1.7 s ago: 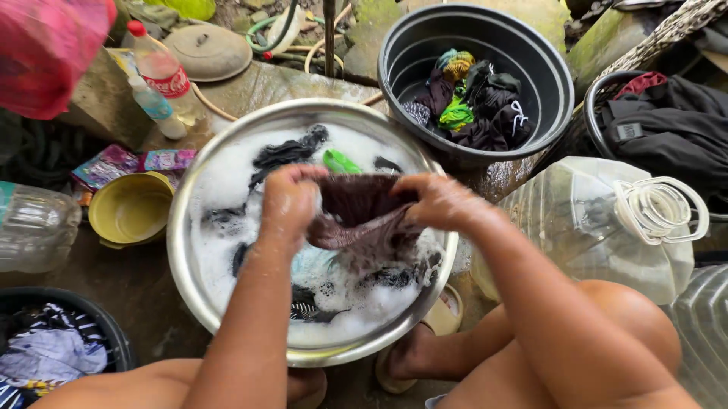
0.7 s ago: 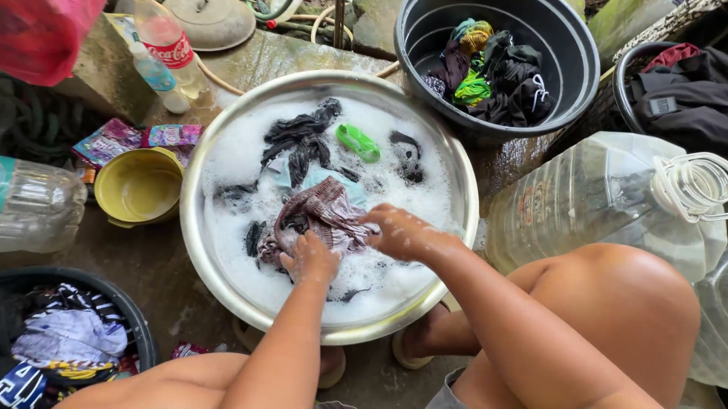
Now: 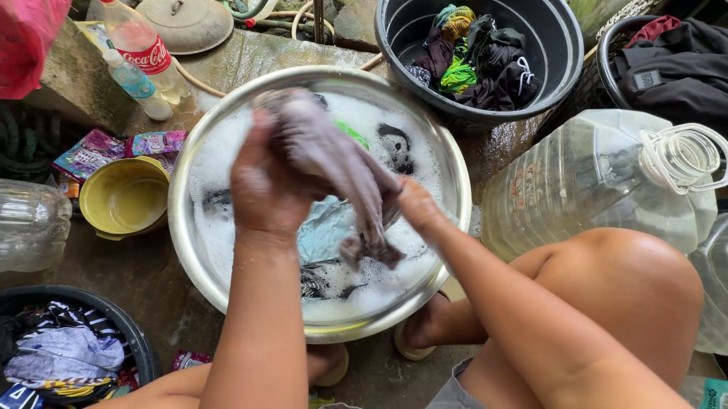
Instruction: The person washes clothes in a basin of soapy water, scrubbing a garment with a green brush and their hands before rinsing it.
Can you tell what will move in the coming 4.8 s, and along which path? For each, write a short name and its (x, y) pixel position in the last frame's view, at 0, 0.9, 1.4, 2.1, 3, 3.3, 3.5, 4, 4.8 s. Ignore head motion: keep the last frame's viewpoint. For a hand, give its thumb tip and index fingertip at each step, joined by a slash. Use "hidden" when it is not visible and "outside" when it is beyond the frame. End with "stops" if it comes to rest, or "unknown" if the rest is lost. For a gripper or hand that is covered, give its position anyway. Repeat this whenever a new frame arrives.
brown and mauve shorts: (332, 168) (339, 215) (322, 202) (336, 203) (315, 202) (318, 229) (311, 227) (340, 218) (342, 215)
left hand: (280, 113)/(303, 120) (282, 182)/(316, 182) (263, 179)/(292, 160) (330, 214)/(357, 214) (301, 181)/(316, 176) (344, 208)/(359, 206) (348, 208)/(365, 206) (318, 196)/(341, 195) (353, 212)/(368, 211)
right hand: (398, 185)/(387, 192) (379, 186)/(389, 195) (375, 244)/(371, 225) (317, 240)/(333, 243) (347, 196)/(333, 176) (330, 195)/(336, 212) (326, 221)/(337, 228) (367, 256)/(364, 214) (328, 245)/(325, 244)

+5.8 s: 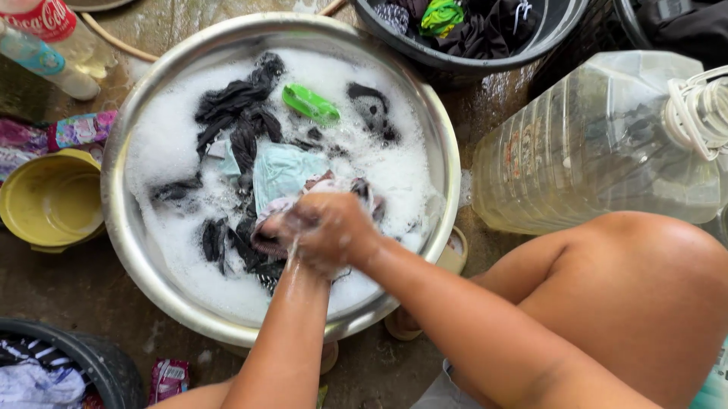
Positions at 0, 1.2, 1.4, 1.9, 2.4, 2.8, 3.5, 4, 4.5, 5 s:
brown and mauve shorts: (313, 204) (287, 213) (300, 233) (319, 192) (295, 197) (307, 226) (289, 209) (331, 229) (315, 214) (307, 201)
left hand: (299, 181)/(339, 184) (290, 178)/(318, 176) (325, 195)/(349, 196) (306, 184)/(338, 187) (259, 175)/(282, 165) (326, 202)/(334, 204) (265, 181)/(280, 179) (336, 198)/(348, 199) (290, 218)/(276, 207) (315, 182)/(332, 185)
right hand: (299, 202)/(320, 204) (315, 214)/(312, 198) (317, 201)/(322, 198) (362, 150)/(364, 159) (363, 188)/(353, 159) (308, 209)/(315, 204) (363, 240)/(348, 195) (330, 204)/(331, 191) (347, 228)/(333, 188) (307, 214)/(302, 206)

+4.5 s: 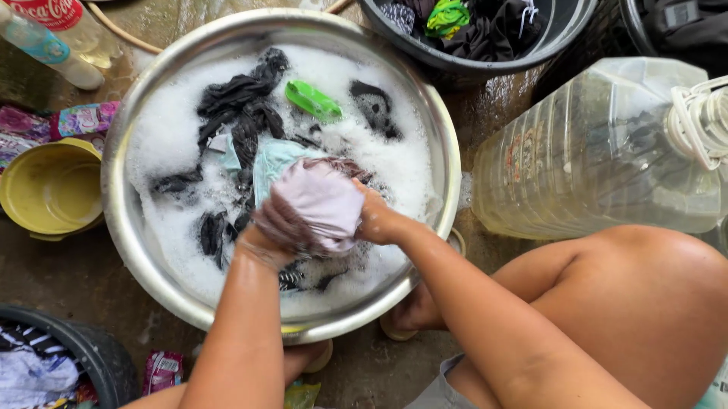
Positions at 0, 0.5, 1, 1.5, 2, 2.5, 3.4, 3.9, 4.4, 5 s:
brown and mauve shorts: (316, 207) (309, 193) (328, 201) (321, 188) (325, 189) (303, 193) (363, 161) (354, 201) (361, 176) (356, 200)
left hand: (291, 210)/(277, 199) (317, 174)/(334, 177) (297, 184)/(317, 183) (317, 177)/(332, 180) (303, 181)/(321, 177) (283, 166)/(317, 164) (366, 223)/(348, 181) (363, 272)/(357, 264) (320, 213)/(330, 215) (340, 182)/(350, 190)
right hand: (348, 222)/(335, 180) (309, 205)/(304, 197) (361, 215)/(343, 165) (299, 204)/(300, 195) (362, 178)/(368, 163) (312, 192)/(310, 171) (365, 185)/(378, 136) (365, 214)/(371, 200) (361, 230)/(365, 222) (360, 163)/(371, 160)

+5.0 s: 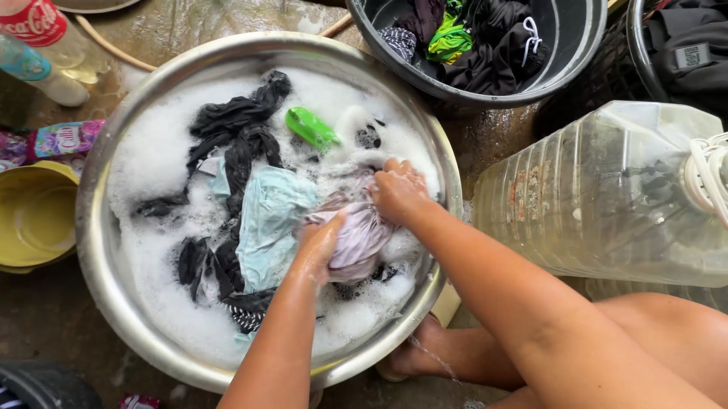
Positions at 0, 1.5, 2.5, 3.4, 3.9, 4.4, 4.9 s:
brown and mauve shorts: (355, 227) (338, 227) (354, 208) (313, 143) (313, 172) (312, 193) (312, 197)
left hand: (339, 208)/(348, 214) (345, 210)/(351, 209) (277, 172)/(277, 92) (58, 35)/(84, 18) (110, 114)/(137, 105) (131, 132)/(144, 116) (147, 149)/(164, 143)
right hand: (362, 189)/(373, 185) (352, 240)/(347, 237) (396, 169)/(409, 167) (465, 28)/(487, 18) (428, 85)/(440, 77) (410, 136)/(411, 116) (402, 145)/(410, 127)

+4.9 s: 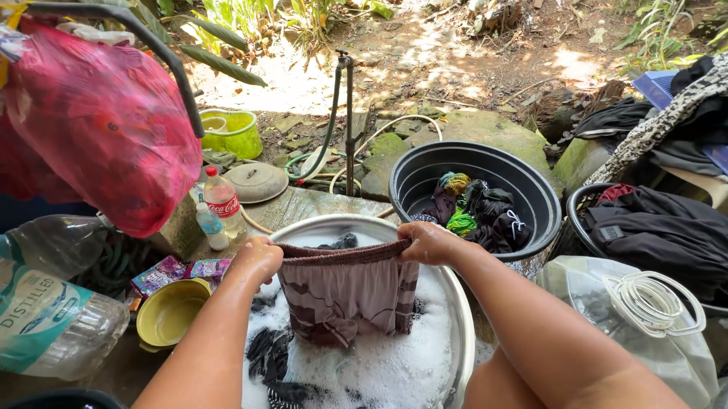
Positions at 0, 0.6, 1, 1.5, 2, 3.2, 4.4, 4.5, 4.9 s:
brown and mauve shorts: (347, 290) (344, 263) (349, 297) (346, 266) (347, 272) stops
left hand: (272, 255)/(277, 254) (269, 219)/(269, 203) (287, 270)/(293, 278) (271, 231)/(275, 223) (273, 238)/(276, 230) (275, 242)/(278, 232) (273, 242)/(279, 234) (273, 241)/(278, 232) (280, 236)/(286, 231)
right hand: (400, 262)/(405, 253) (404, 214)/(415, 208) (402, 265)/(402, 258) (401, 230)/(409, 224) (398, 240)/(405, 230) (394, 246)/(404, 234) stops

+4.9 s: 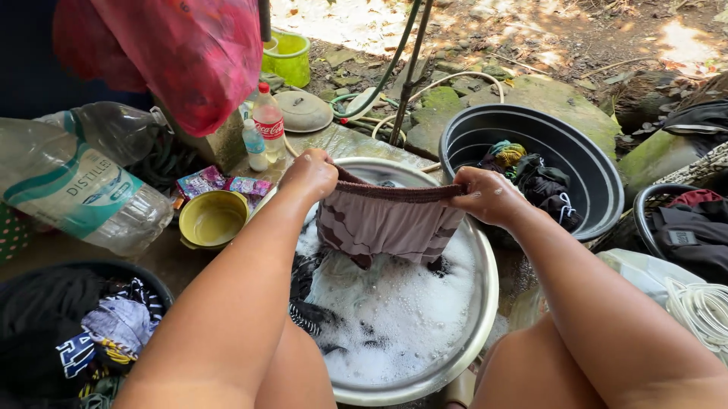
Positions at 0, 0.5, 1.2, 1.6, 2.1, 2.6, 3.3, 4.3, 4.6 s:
brown and mauve shorts: (387, 222) (393, 222) (393, 218) (429, 227) (471, 207) (446, 249) (382, 316) (454, 272) (476, 223)
left hand: (324, 170)/(329, 167) (402, 184)/(381, 188) (343, 146)/(326, 152) (425, 223)/(421, 193) (412, 256)/(409, 244) (424, 271)/(415, 252) (368, 320)/(358, 298) (425, 335)/(396, 276) (444, 251)/(409, 204)
right hand: (443, 204)/(454, 196) (432, 196)/(437, 186) (459, 173)/(466, 163) (446, 171)/(458, 154) (559, 117)/(550, 101) (488, 224)/(495, 208) (396, 326)/(404, 300) (434, 260)/(445, 249) (490, 199)/(483, 199)

